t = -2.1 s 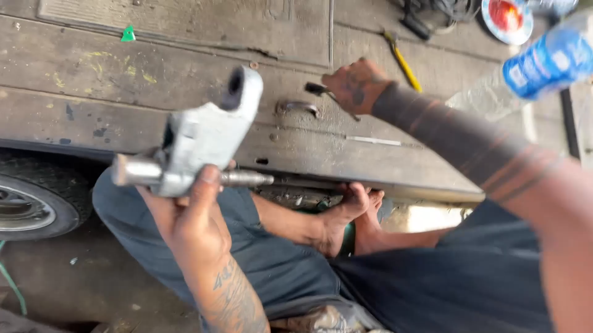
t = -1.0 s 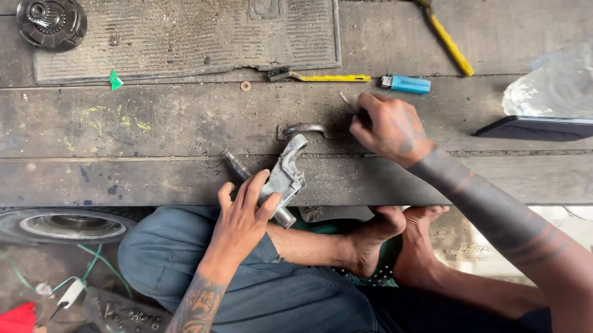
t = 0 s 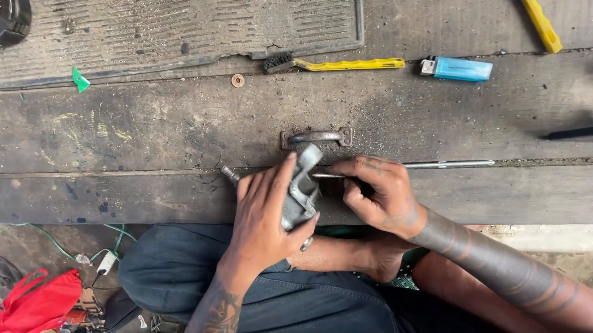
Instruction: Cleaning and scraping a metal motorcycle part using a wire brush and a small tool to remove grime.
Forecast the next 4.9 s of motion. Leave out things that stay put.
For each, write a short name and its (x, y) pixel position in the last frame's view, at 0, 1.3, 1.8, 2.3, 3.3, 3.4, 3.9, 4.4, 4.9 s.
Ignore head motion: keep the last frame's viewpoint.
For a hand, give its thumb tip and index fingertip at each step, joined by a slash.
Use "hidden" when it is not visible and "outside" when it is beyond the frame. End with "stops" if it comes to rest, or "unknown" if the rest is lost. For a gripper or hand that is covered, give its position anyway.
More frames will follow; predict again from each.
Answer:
grey metal motorcycle part with shaft: (298, 192) (301, 198) (292, 204) (286, 203) (280, 211) (279, 210) (284, 206) (284, 200) (283, 201)
thin metal scraping tool: (329, 176) hidden (329, 198) (325, 195) (310, 202) (296, 196) (293, 195) stops
left hand: (317, 216)/(292, 151) (310, 227)/(312, 168) (314, 228)/(284, 184) (293, 254)/(271, 190) (268, 208)/(255, 181) (267, 209)/(256, 185) (281, 202)/(267, 189) (285, 195)/(270, 187) (286, 197)/(270, 187)
right hand: (347, 177)/(332, 177) (334, 206)/(321, 191) (347, 210)/(340, 197) (350, 205)/(338, 193) (318, 203)/(311, 186) (313, 205)/(305, 192) (305, 210)/(299, 200) (306, 212)/(297, 197) (304, 206)/(299, 211)

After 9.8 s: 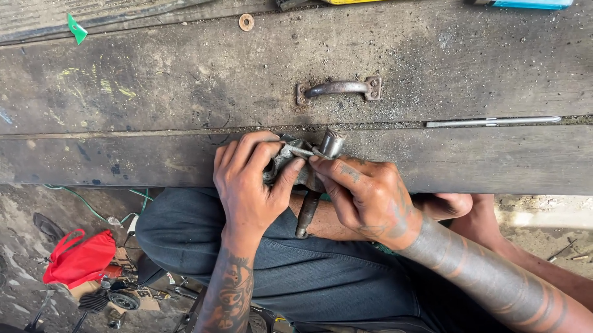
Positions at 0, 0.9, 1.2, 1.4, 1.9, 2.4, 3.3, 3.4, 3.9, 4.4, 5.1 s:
thin metal scraping tool: (307, 153) (306, 154) (306, 154) (306, 154) (306, 156) (305, 163) (304, 162) (305, 163) (299, 165) (296, 165) (293, 166)
left hand: (306, 159)/(286, 152) (307, 161)/(284, 154) (307, 163)/(283, 154) (309, 164)/(284, 154) (309, 165)/(284, 154) (307, 169)/(285, 154) (307, 166)/(284, 155) (307, 169)/(284, 155) (300, 169)/(284, 152) (291, 166)/(282, 149) (295, 171)/(280, 151)
right hand: (321, 171)/(315, 176) (320, 173)/(313, 177) (325, 175)/(315, 181) (323, 174)/(312, 180) (326, 173)/(313, 180) (322, 176)/(313, 183) (319, 176)/(313, 183) (320, 176)/(314, 183) (322, 181)/(309, 184) (317, 178)/(308, 184) (309, 178)/(304, 183)

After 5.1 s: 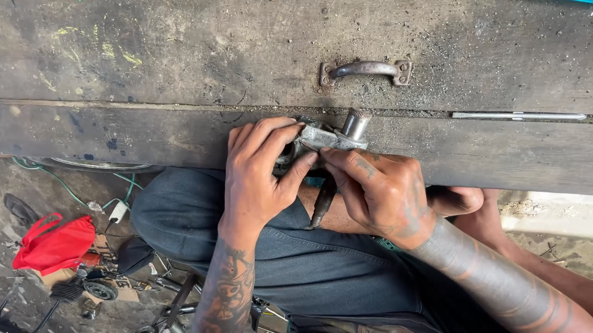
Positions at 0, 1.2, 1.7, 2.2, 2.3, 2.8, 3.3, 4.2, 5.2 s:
thin metal scraping tool: (316, 148) (316, 148) (315, 149) (317, 151) (320, 155) (316, 156) (312, 162) stops
left hand: (318, 153)/(303, 131) (318, 150)/(304, 134) (319, 151)/(303, 137) (320, 153)/(302, 136) (323, 155)/(304, 136) (325, 168)/(304, 133) (320, 166)/(304, 130) (326, 169)/(305, 133) (325, 169)/(304, 136)

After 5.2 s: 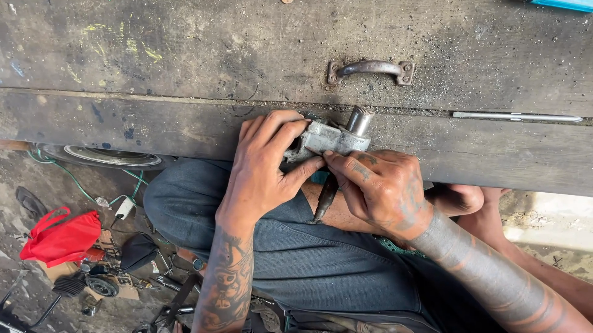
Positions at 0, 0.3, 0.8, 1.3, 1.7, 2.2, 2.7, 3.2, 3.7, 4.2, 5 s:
grey metal motorcycle part with shaft: (326, 140) (328, 141) (322, 145) (315, 152) (314, 155) (310, 183) (317, 178) (310, 178) (312, 178) (304, 183) (307, 166)
thin metal scraping tool: (320, 154) (323, 155) (321, 169) (310, 185) (332, 191) (501, 256) (472, 157) (463, 72) (456, 40) stops
left hand: (329, 160)/(310, 128) (320, 163)/(312, 125) (291, 173)/(294, 152) (291, 189)/(290, 166) (313, 222)/(297, 185) (332, 220)/(296, 173) (335, 202)/(322, 150) (329, 205)/(327, 165) (335, 214)/(320, 169) (335, 222)/(302, 166) (282, 166)/(276, 112)
right hand: (336, 163)/(331, 167) (338, 165)/(336, 162) (339, 183)/(336, 181) (330, 192)/(328, 195) (347, 204)/(345, 192) (523, 271)/(515, 253) (482, 185)/(485, 163) (488, 97)/(503, 69) (500, 103)/(543, 72) outside outside

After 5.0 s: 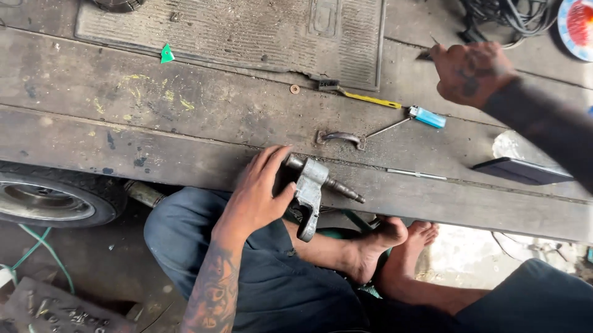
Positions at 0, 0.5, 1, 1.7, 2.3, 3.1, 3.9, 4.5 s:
grey metal motorcycle part with shaft: (310, 185) (316, 184) (318, 183) (320, 183) (319, 184) (322, 184) stops
yellow wire brush with worn bristles: (437, 51) (380, 187) (377, 180) (374, 187) (380, 188) (404, 192) (405, 190) (416, 192)
left hand: (292, 185)/(292, 147) (321, 216)/(309, 154) (327, 216)/(309, 156) (328, 216)/(310, 157) (327, 216)/(310, 157) (331, 215)/(310, 159) (339, 213)/(310, 167) (338, 206)/(306, 167)
right hand: (451, 78)/(444, 60) (376, 196)/(360, 189) (362, 188)/(348, 190) (358, 195)/(349, 198) (359, 195)/(354, 198) (385, 200)/(381, 200) (380, 195)/(383, 201) (389, 196)/(387, 191)

